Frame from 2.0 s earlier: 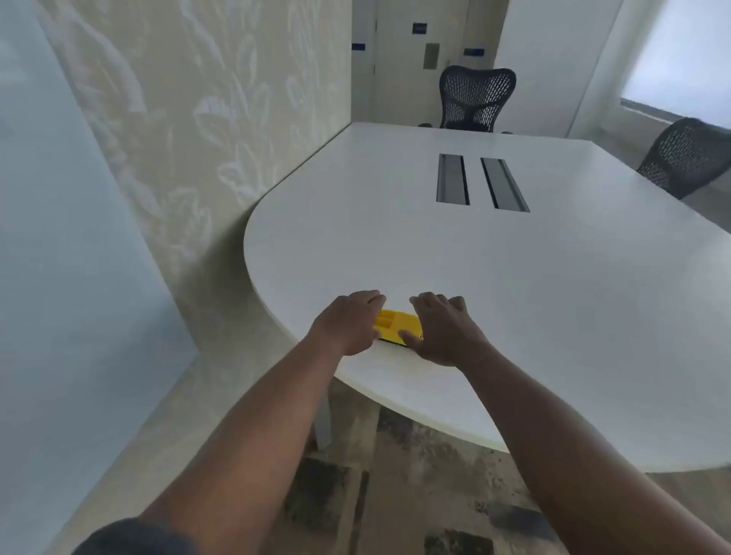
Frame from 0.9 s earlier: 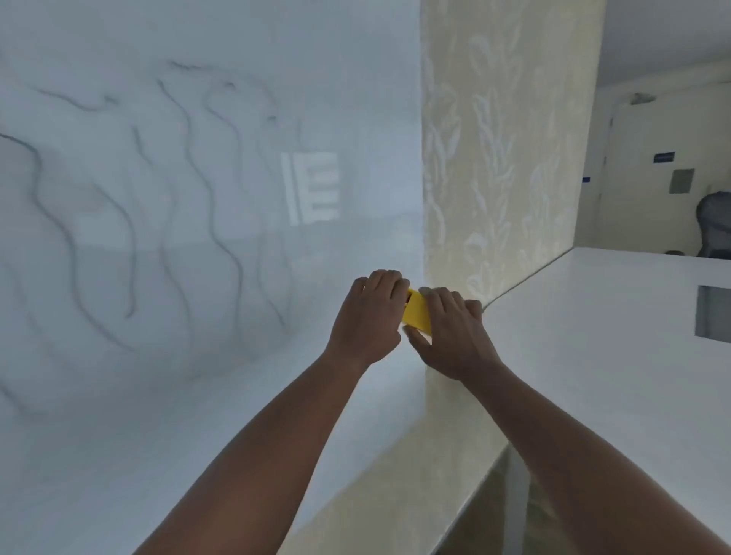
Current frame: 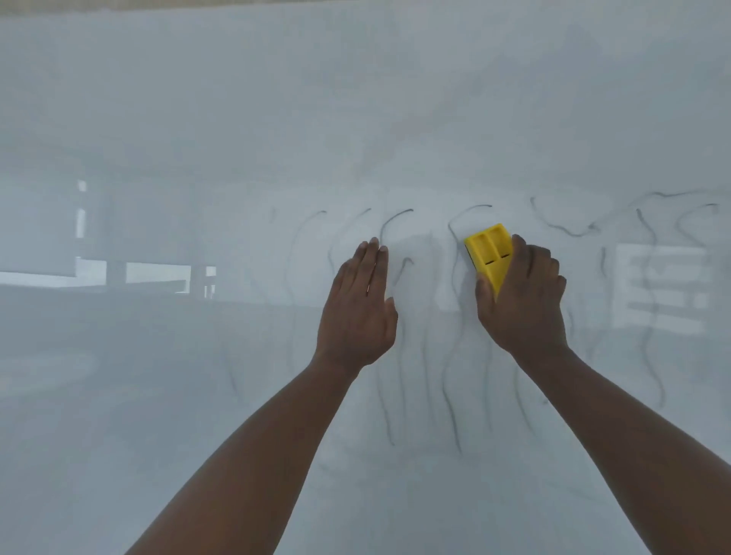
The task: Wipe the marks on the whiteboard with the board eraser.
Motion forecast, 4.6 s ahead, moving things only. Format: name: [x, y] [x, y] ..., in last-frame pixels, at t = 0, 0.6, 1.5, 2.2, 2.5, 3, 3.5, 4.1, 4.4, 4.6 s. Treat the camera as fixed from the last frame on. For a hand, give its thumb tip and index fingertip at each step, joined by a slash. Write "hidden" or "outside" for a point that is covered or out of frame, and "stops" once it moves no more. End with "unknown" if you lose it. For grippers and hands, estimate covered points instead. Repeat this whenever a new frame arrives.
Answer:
yellow board eraser: [499, 268] [376, 221] [247, 398] [305, 462] [280, 397] [434, 265] [409, 199] [334, 291] [447, 236] [530, 219]
left hand: [384, 300]/[377, 252] [201, 281]/[189, 244] [187, 287]/[176, 252] [223, 275]/[209, 239] [223, 276]/[209, 240] [245, 253]/[232, 212] [250, 248]/[239, 211] [244, 261]/[232, 222] [348, 251]/[341, 206] [382, 238]/[369, 197]
right hand: [488, 277]/[526, 245] [360, 226]/[393, 197] [235, 415]/[227, 388] [312, 487]/[282, 471] [268, 410]/[265, 379] [418, 266]/[455, 246] [394, 197]/[429, 179] [321, 292]/[347, 267] [436, 235]/[473, 213] [517, 218]/[556, 199]

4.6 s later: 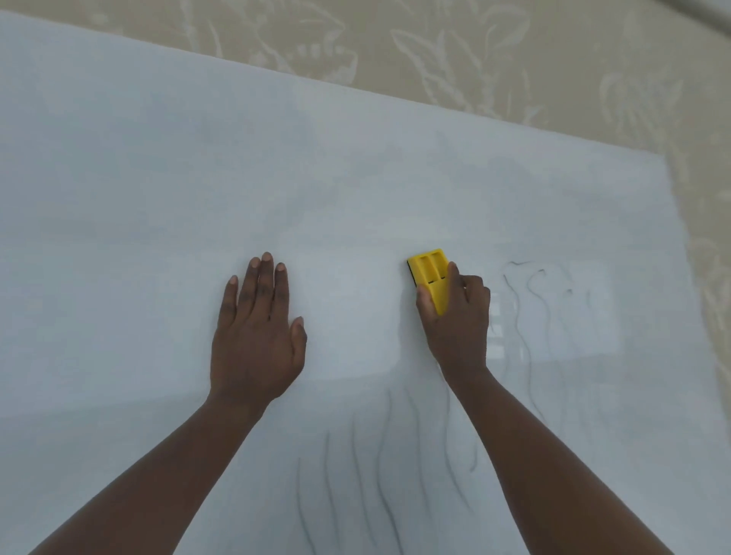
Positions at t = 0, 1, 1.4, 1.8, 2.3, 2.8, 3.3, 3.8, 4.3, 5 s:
yellow board eraser: [435, 287] [290, 440] outside outside [442, 498] [296, 535] [499, 366] [487, 269] [385, 473] [528, 528]
left hand: [291, 317]/[271, 269] [219, 355]/[197, 301] [218, 372]/[196, 319] [229, 397]/[208, 342] [227, 398]/[207, 345] [239, 390]/[212, 335] [320, 324]/[293, 278] [323, 327]/[296, 279] [325, 329]/[300, 282] [422, 336]/[403, 289]
right hand: [425, 287]/[452, 268] [272, 445]/[307, 407] outside outside/[410, 530] [422, 492]/[463, 478] [283, 540]/[314, 490] [487, 367]/[516, 351] [474, 272]/[501, 255] [377, 490]/[393, 442] [518, 532]/[546, 505]

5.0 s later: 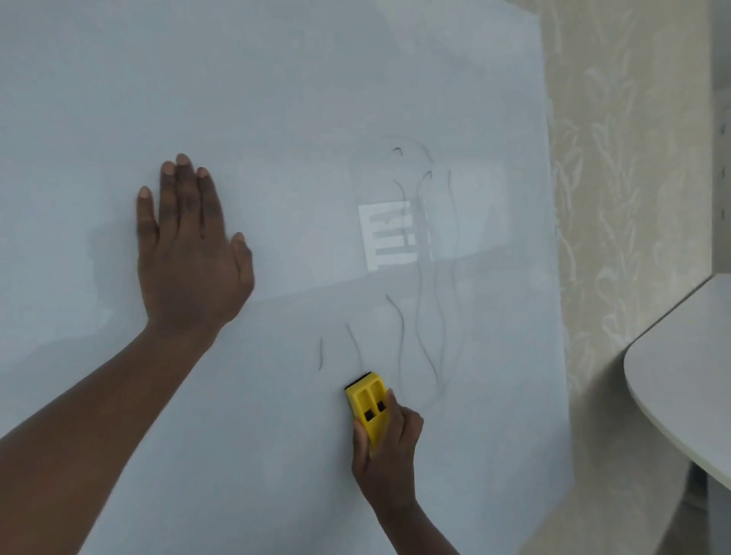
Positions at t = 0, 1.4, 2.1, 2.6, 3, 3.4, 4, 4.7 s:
yellow board eraser: [372, 412] [341, 342] [400, 248] [406, 125] [450, 199] [461, 313] [341, 326] [427, 289]
right hand: [362, 418]/[392, 387] [329, 349]/[359, 320] [402, 264]/[408, 229] [417, 152]/[408, 105] [457, 222]/[451, 185] [453, 332]/[463, 299] [324, 335]/[357, 299] [432, 316]/[432, 273]

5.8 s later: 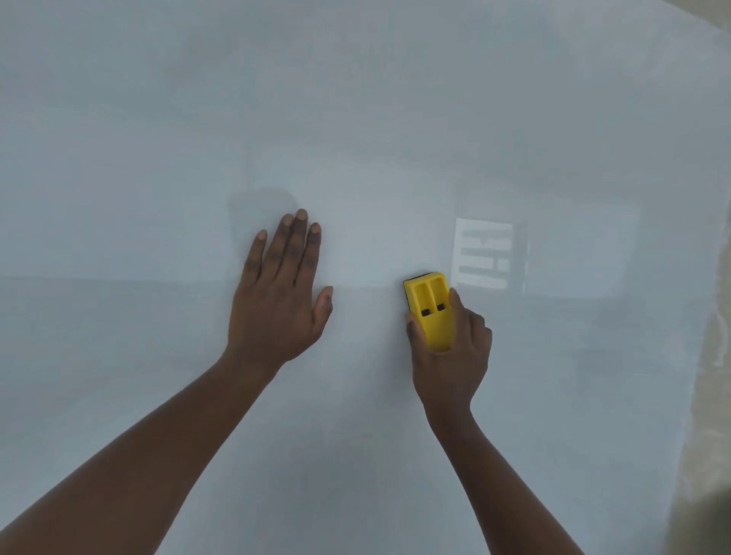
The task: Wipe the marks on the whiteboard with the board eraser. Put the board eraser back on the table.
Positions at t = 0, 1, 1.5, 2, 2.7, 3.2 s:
yellow board eraser: [433, 312] [340, 386] [504, 415] outside outside outside
left hand: [323, 280]/[306, 223] [309, 409]/[303, 353] [449, 429]/[447, 371] outside outside outside
right hand: [414, 316]/[454, 290] [336, 416]/[344, 345] [551, 449]/[553, 397] outside outside outside

